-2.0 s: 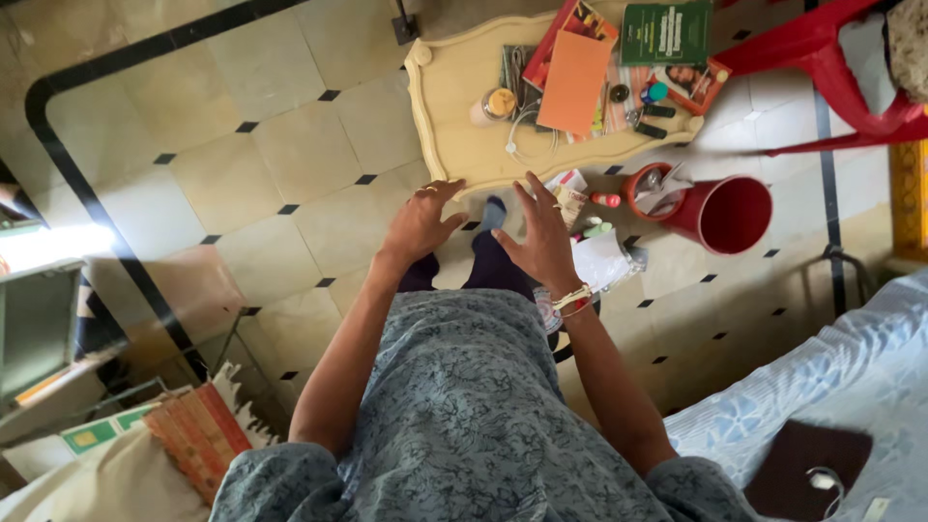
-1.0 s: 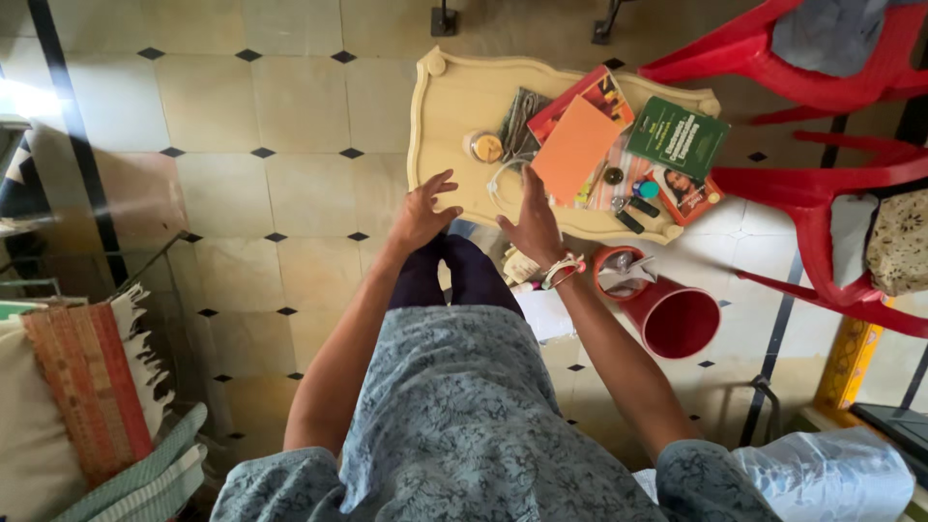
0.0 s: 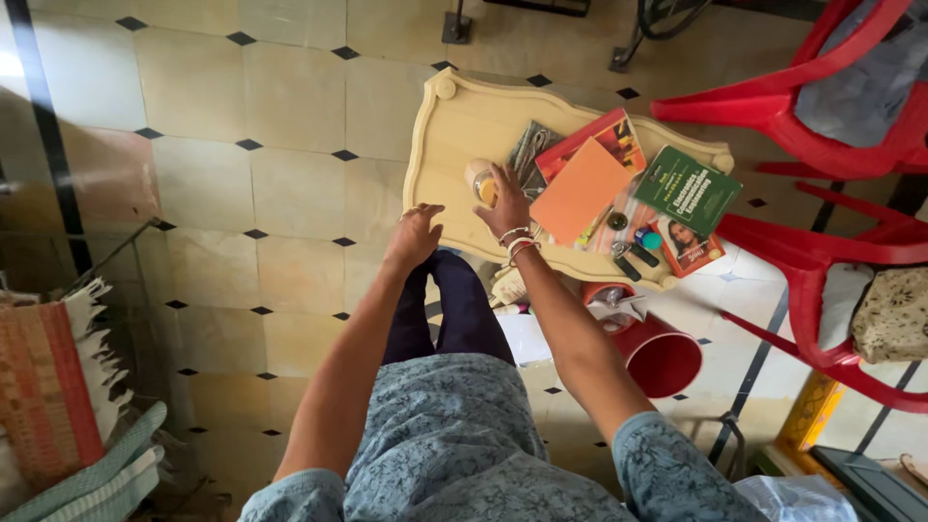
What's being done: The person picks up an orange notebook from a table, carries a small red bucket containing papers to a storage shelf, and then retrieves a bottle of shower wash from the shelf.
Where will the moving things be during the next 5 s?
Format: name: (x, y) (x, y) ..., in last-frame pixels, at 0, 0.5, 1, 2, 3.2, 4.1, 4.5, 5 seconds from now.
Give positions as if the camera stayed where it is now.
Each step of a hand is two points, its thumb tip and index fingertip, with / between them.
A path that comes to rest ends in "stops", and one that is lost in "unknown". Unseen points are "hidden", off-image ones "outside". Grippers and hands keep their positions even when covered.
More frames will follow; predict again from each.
clear bottle with yellow cap: (484, 184) (488, 186) (489, 262) (407, 352) outside outside outside outside
left hand: (439, 227)/(441, 206) (435, 232)/(437, 215) (485, 261)/(475, 208) (413, 334)/(397, 303) (212, 499)/(159, 501) outside outside outside
right hand: (475, 210)/(493, 166) (484, 206)/(497, 175) (479, 284)/(486, 239) (382, 382)/(385, 331) outside outside outside outside

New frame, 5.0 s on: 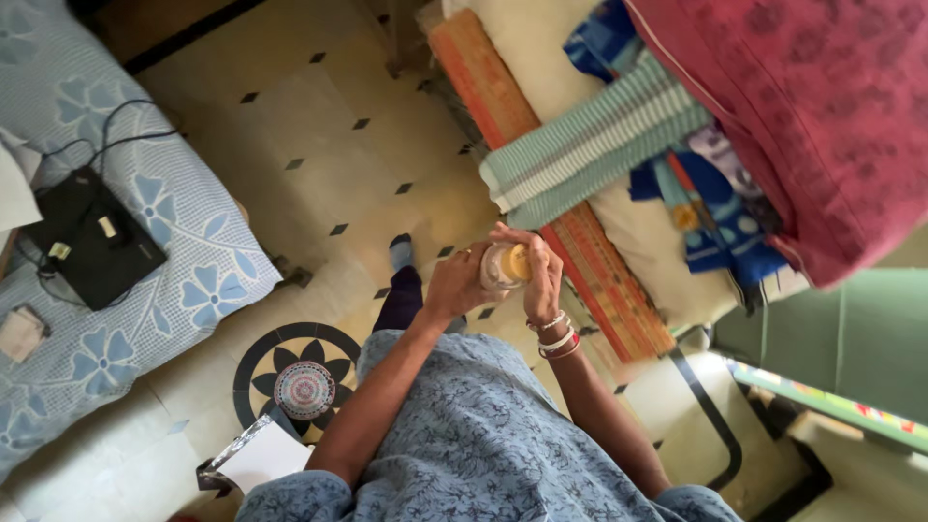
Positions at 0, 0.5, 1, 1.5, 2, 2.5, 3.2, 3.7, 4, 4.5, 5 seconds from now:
clear bottle with yellow cap: (506, 264) (431, 156) (334, 55) outside outside outside outside outside outside outside outside
left hand: (505, 292)/(488, 246) (442, 199)/(421, 155) (370, 109)/(351, 81) (349, 52)/(335, 19) outside outside outside outside outside outside outside
right hand: (535, 242)/(505, 233) (450, 140)/(457, 108) (327, 85)/(362, 33) (307, 30)/outside outside outside outside outside outside outside outside

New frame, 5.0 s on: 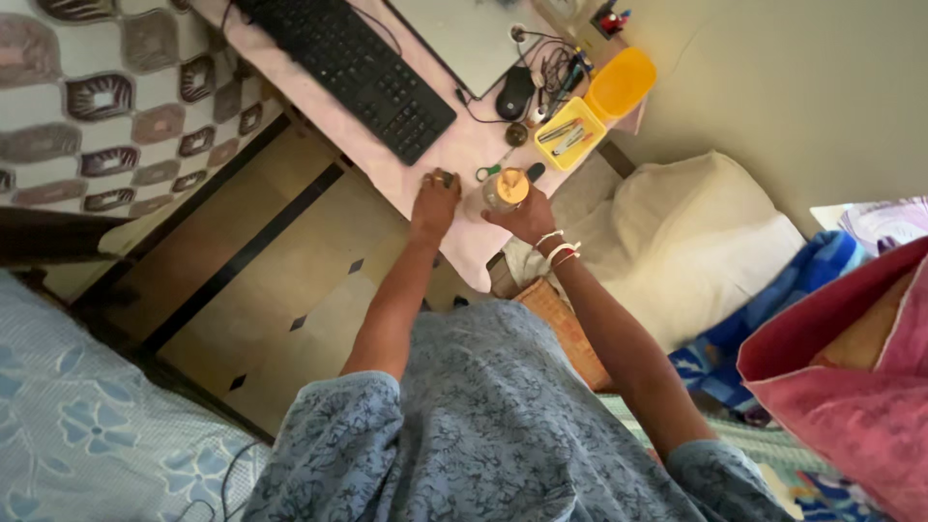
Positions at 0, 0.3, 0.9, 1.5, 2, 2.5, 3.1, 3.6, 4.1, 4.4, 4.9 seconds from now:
small round black case: (442, 178) (444, 157) (447, 165) (444, 170) (444, 170) (444, 170) (444, 170) hidden hidden hidden hidden
left hand: (457, 194)/(455, 172) (463, 171)/(450, 148) (458, 193)/(442, 155) (420, 257)/(408, 227) (383, 376)/(358, 356) (400, 473)/(367, 460) outside outside outside outside outside
right hand: (484, 215)/(501, 180) (484, 216)/(504, 176) (486, 214)/(505, 178) (494, 208)/(509, 175) (505, 298)/(485, 294) (420, 405)/(378, 380) outside outside outside outside outside

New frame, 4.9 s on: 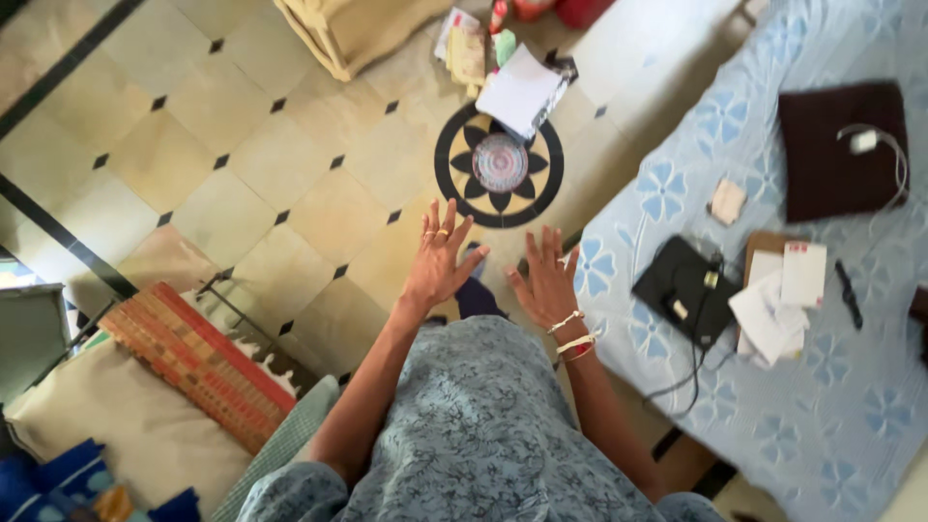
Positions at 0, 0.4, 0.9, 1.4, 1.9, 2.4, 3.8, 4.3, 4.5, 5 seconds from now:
left hand: (483, 253)/(469, 219) (503, 194)/(484, 162) (504, 158)/(490, 123) (478, 105)/(464, 70) (435, 42)/(421, 1) (409, 12)/outside outside outside outside outside
right hand: (508, 273)/(531, 234) (534, 214)/(556, 175) (544, 178)/(561, 139) (518, 123)/(534, 83) (455, 44)/(471, 8) outside outside outside outside outside

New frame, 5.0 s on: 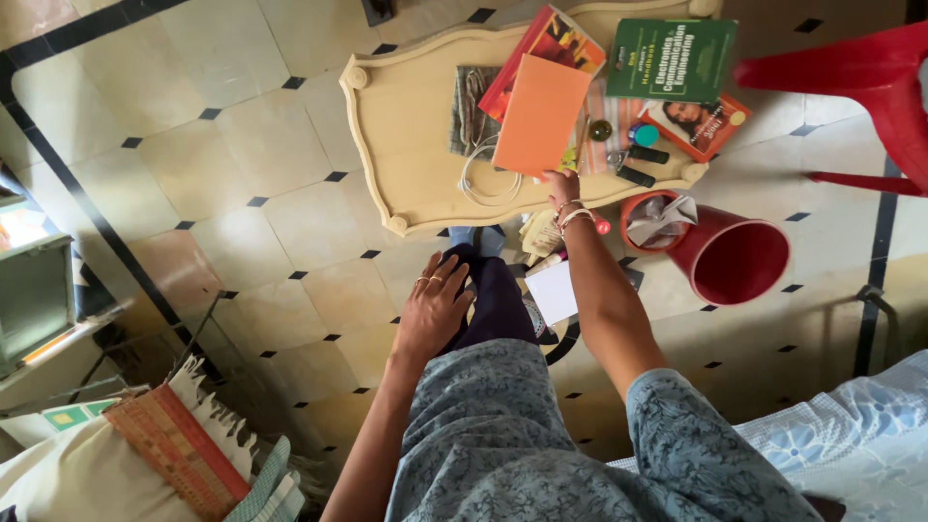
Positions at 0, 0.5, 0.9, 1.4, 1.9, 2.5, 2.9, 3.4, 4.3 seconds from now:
orange notebook: (541, 117) (542, 123) (530, 117) (517, 169) (522, 211) (553, 221) (594, 231) (619, 262) (651, 400)
left hand: (469, 296)/(464, 268) (449, 284)/(444, 256) (460, 283)/(455, 255) (509, 279)/(504, 236) (556, 292)/(520, 223) (516, 256)/(474, 209) (585, 306)/(587, 277) (636, 324)/(638, 300) (671, 496)/(693, 466)
right hand: (540, 161)/(544, 161) (537, 145)/(541, 152) (521, 149)/(522, 150) (537, 233)/(544, 238) (549, 321)/(553, 312) (591, 366)/(588, 345) (623, 374)/(625, 339) (642, 411)/(633, 382) outside

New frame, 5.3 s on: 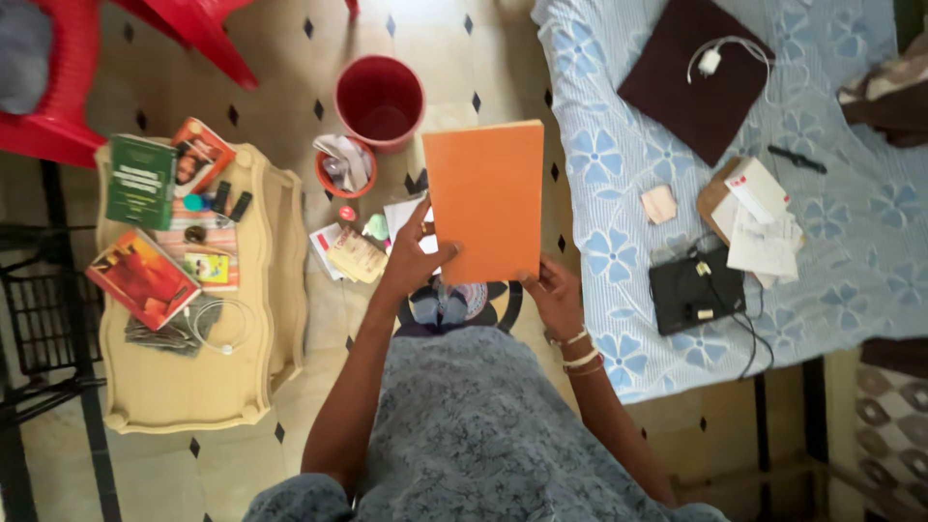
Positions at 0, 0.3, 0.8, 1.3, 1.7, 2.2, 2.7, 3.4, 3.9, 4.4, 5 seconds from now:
orange notebook: (486, 202) (501, 186) (555, 102) (613, 21) outside outside outside outside outside outside outside
left hand: (456, 247)/(434, 188) (468, 225)/(449, 166) (525, 138)/(507, 81) (588, 55)/(567, 0) (620, 13)/outside outside outside outside outside outside outside
right hand: (521, 272)/(524, 250) (525, 259)/(527, 241) (584, 178)/(584, 157) (641, 98)/(640, 81) (671, 59)/(666, 45) (673, 15)/(671, 2) outside outside outside outside outside

